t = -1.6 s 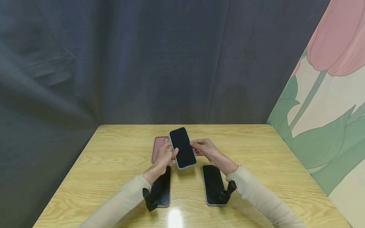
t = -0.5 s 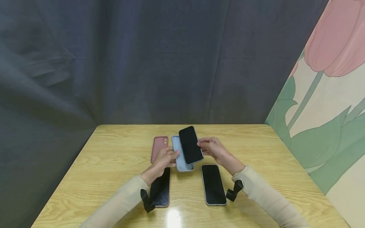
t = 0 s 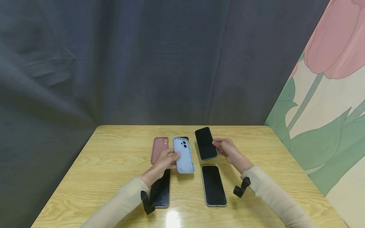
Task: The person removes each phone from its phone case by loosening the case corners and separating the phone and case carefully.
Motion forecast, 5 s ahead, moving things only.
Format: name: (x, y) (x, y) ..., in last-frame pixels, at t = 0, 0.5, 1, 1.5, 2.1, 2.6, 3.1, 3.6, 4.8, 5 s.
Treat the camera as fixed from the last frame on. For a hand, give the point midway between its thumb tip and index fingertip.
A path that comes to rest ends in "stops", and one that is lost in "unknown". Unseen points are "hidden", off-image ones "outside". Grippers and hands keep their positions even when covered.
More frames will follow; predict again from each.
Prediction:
black-screen smartphone: (206, 144) (223, 145) (226, 148) stops
light blue phone case: (184, 155) (184, 156) (185, 155) (185, 155) (188, 152) (195, 149) (203, 149) stops
left hand: (183, 152) (183, 152) (183, 151) (183, 150) (186, 147) (191, 145) (201, 146) (201, 146) (196, 146) (193, 148)
right hand: (218, 141) (234, 143) (237, 147) (240, 148) (241, 147) (237, 150) (232, 154) (230, 157) (219, 161) (216, 163)

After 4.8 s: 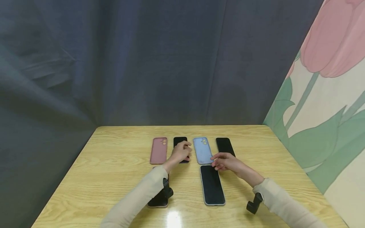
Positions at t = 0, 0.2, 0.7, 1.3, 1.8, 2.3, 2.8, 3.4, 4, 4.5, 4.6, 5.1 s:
black-screen smartphone: (159, 196) (159, 196) (159, 196) (159, 196) (159, 196) (159, 196) (159, 184) (159, 181) (165, 169) (173, 165) stops
pink phone case: (159, 197) (159, 197) (159, 197) (159, 197) (159, 197) (159, 197) (159, 186) (159, 183) (165, 171) (173, 166) stops
left hand: (195, 146) (192, 148) (178, 154) (164, 158) (154, 169) (156, 173) (158, 173) (160, 173) (165, 163) (173, 158) stops
right hand: (218, 160) (214, 162) (203, 169) (186, 176) (180, 176) (176, 176) (175, 177) (173, 177) (176, 160) (182, 153) stops

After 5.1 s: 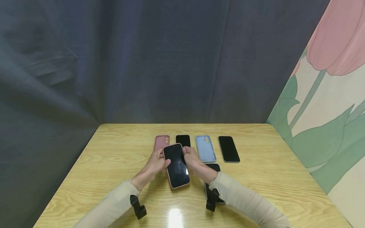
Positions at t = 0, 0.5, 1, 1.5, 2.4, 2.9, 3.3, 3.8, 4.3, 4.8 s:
black-screen smartphone: (176, 165) (174, 162) (170, 154) (173, 155) (170, 155) (172, 158) (173, 160) stops
pink phone case: (176, 167) (174, 163) (170, 155) (173, 156) (170, 157) (172, 159) (173, 161) stops
left hand: (174, 157) (172, 154) (168, 147) (171, 147) (169, 148) (171, 150) (171, 152) stops

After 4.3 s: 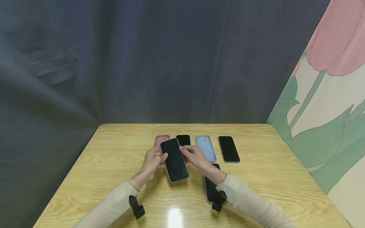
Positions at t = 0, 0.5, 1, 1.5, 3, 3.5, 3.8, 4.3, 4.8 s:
black-screen smartphone: (174, 160) (174, 161) (177, 161) (185, 165) (185, 183) stops
pink phone case: (174, 161) (173, 163) (168, 165) (164, 164) (164, 165) (163, 167) (162, 170) (162, 173) (161, 179)
left hand: (171, 153) (172, 154) (170, 156) (160, 154) (160, 155) (160, 157) (160, 159) (160, 162) (160, 167)
right hand: (183, 150) (183, 152) (187, 152) (196, 157) (197, 172) (199, 172) (198, 172) (200, 172) (204, 171)

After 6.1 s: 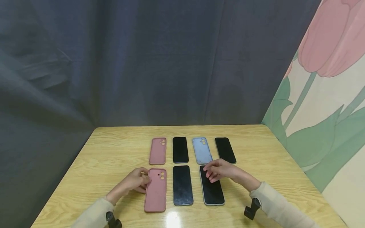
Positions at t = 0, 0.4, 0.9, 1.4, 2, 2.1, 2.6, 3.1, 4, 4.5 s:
smartphone in pale case: (212, 186) (212, 186) (212, 186) (212, 185) (212, 184) (212, 184) (213, 184) (212, 183) (207, 178) (201, 177)
left hand: (154, 177) (152, 177) (150, 174) (154, 170) (157, 167) (158, 167) (159, 169) (162, 170) (171, 170) (176, 168)
right hand: (210, 170) (217, 169) (218, 170) (217, 173) (219, 171) (219, 171) (218, 166) (221, 164) (214, 157) (209, 157)

